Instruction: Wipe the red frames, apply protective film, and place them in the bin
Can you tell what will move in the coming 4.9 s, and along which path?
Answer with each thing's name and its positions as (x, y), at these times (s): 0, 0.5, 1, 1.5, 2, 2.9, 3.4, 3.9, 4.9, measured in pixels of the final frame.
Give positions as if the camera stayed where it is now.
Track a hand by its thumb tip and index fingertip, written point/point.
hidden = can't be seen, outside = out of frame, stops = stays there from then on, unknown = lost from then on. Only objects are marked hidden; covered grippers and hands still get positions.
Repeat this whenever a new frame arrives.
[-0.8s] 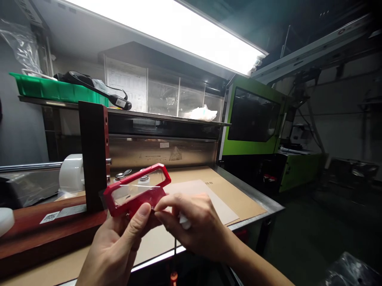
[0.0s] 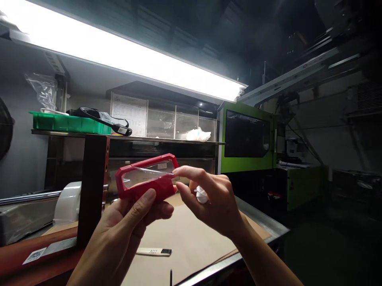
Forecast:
red plastic frame with clear window: (147, 178) (149, 179) (150, 181) (147, 180) (151, 179) (152, 128) (151, 91) (145, 96) (139, 131)
white wiping cloth: (201, 195) (196, 200) (182, 213) (200, 202) (196, 215) (176, 185) (178, 164) (176, 166) (195, 186)
left hand: (158, 192)/(160, 187) (163, 188)/(165, 185) (153, 189)/(162, 189) (150, 198)/(154, 196) (151, 196)/(158, 200) (153, 143)/(163, 139) (146, 109)/(160, 118) (140, 105)/(160, 116) (130, 135)/(150, 145)
right hand: (181, 186)/(175, 177) (179, 187)/(174, 187) (165, 203)/(167, 207) (185, 162)/(177, 168) (185, 159)/(178, 172) (164, 147)/(175, 150) (166, 124)/(172, 124) (167, 113)/(175, 122) (186, 145)/(182, 120)

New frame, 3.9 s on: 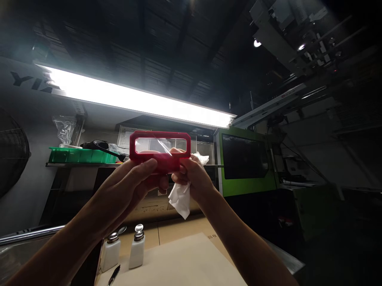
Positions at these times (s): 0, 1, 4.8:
red plastic frame with clear window: (160, 151) (154, 172) hidden
white wiping cloth: (180, 198) (195, 214) hidden
left hand: (158, 160)/(170, 164) (150, 177)/(160, 181) unknown
right hand: (174, 158)/(178, 163) (187, 179)/(183, 158) unknown

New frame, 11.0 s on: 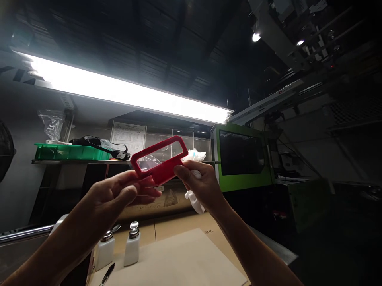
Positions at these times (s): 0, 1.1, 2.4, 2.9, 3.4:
red plastic frame with clear window: (160, 160) (177, 164) (171, 173) (190, 154) (167, 155)
white wiping cloth: (195, 197) (206, 197) (202, 195) (207, 192) (184, 205)
clear protective film piece: (150, 164) hidden (163, 154) (149, 169) (130, 187)
right hand: (175, 167)/(177, 178) (185, 174)/(188, 181) (177, 184)/(179, 188) (198, 160)/(201, 174) (177, 165)/(181, 184)

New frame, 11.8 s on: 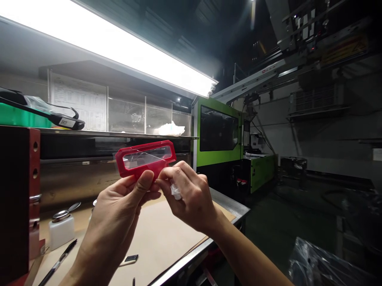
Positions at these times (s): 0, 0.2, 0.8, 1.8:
red plastic frame with clear window: (146, 161) (146, 160) (139, 148) (146, 134)
white wiping cloth: (176, 191) (174, 191) (192, 179) (182, 176)
left hand: (155, 172)/(156, 174) (156, 170)/(158, 172) (150, 159)/(150, 161) (150, 147)/(152, 152)
right hand: (161, 182)/(159, 180) (158, 184)/(157, 181) (181, 133)/(174, 144) (179, 123)/(178, 138)

